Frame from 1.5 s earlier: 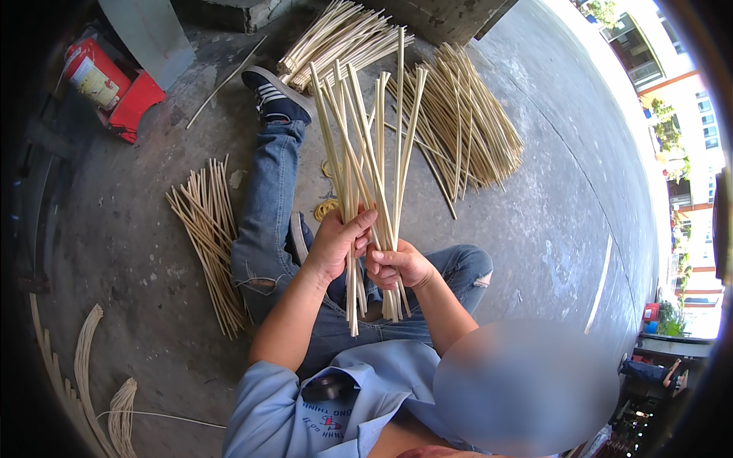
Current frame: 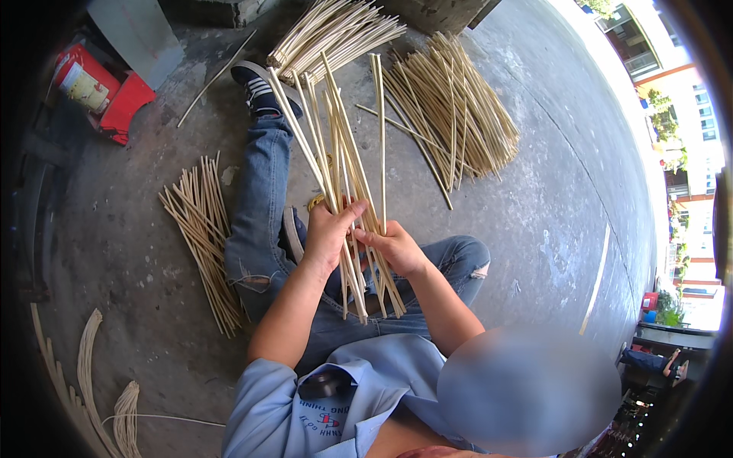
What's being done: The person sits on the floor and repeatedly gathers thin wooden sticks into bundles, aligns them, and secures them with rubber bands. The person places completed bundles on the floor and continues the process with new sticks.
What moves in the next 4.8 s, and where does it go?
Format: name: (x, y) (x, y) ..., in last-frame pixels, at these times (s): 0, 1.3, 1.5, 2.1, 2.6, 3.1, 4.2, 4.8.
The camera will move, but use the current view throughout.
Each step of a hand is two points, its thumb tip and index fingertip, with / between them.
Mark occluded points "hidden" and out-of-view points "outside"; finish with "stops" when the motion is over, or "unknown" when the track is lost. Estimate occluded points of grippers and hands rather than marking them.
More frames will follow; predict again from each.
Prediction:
bundle of pale wooden sticks: (347, 195) (344, 200) (348, 200) (351, 206) (327, 196) (319, 167) (300, 172) (387, 186)
left hand: (360, 199)/(356, 200) (356, 204)/(354, 201) (359, 200)/(360, 197) (365, 205)/(367, 205) (336, 188)/(339, 188) (357, 182)/(351, 181) (341, 187)/(331, 183) (404, 224)/(381, 178)
right hand: (358, 230)/(352, 239) (363, 229)/(352, 243) (362, 228)/(352, 241) (360, 235)/(350, 243) (423, 175)/(428, 180) (353, 259)/(343, 238) (378, 212)/(378, 210) (353, 224)/(352, 202)

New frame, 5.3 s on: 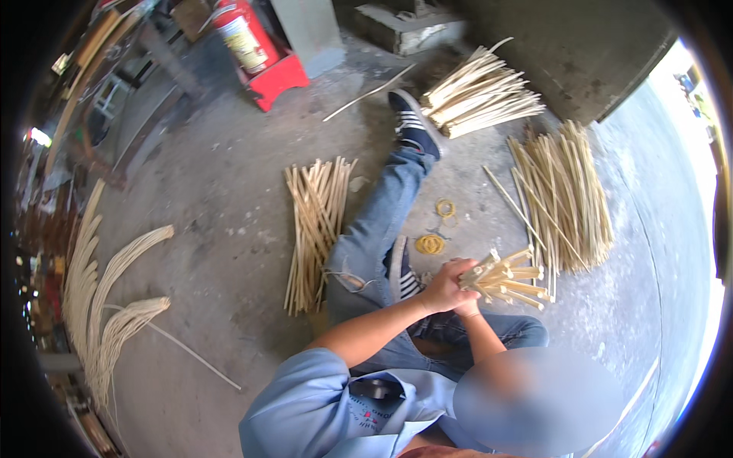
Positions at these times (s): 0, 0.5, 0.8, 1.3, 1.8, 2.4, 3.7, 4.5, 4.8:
bundle of pale wooden sticks: (490, 278) (369, 188) (337, 214) (340, 228) (314, 225) (543, 190) (518, 253) stops
left hand: (479, 296)/(478, 268) (295, 210)/(293, 206) (297, 225)/(295, 229) (320, 221)/(317, 231) (309, 227)/(310, 231) (523, 256)/(526, 211) (525, 293)/(523, 229) (534, 298)/(532, 233) (531, 294)/(529, 220)
right hand: (439, 278)/(444, 260) (339, 226)/(338, 225) (319, 235)/(330, 236) (323, 244)/(341, 244) (291, 251)/(295, 239) (489, 242)/(508, 210) (492, 279)/(532, 238) (494, 269)/(540, 233) (493, 270)/(528, 234)

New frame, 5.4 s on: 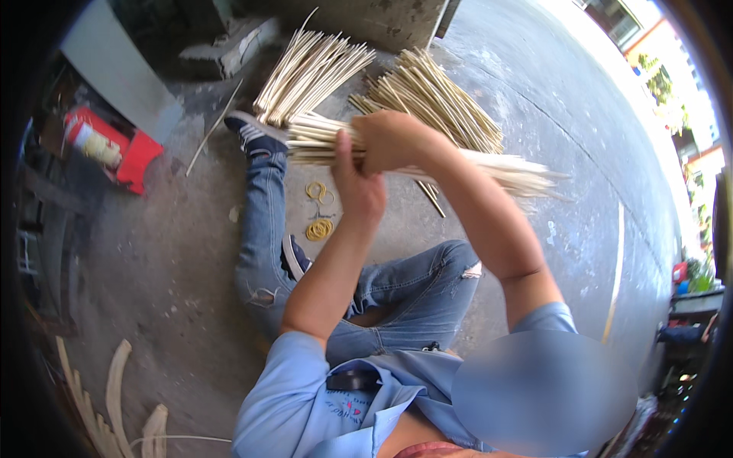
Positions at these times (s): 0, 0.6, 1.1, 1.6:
bundle of pale wooden sticks: (418, 158) (456, 178) (465, 179) (465, 212)
left hand: (347, 141)/(362, 132) (385, 198)/(403, 192) (383, 199)/(392, 197) (381, 216)/(395, 203)
right hand: (381, 171)/(371, 145) (415, 226)/(416, 218) (412, 224)/(412, 216) (408, 228)/(407, 207)

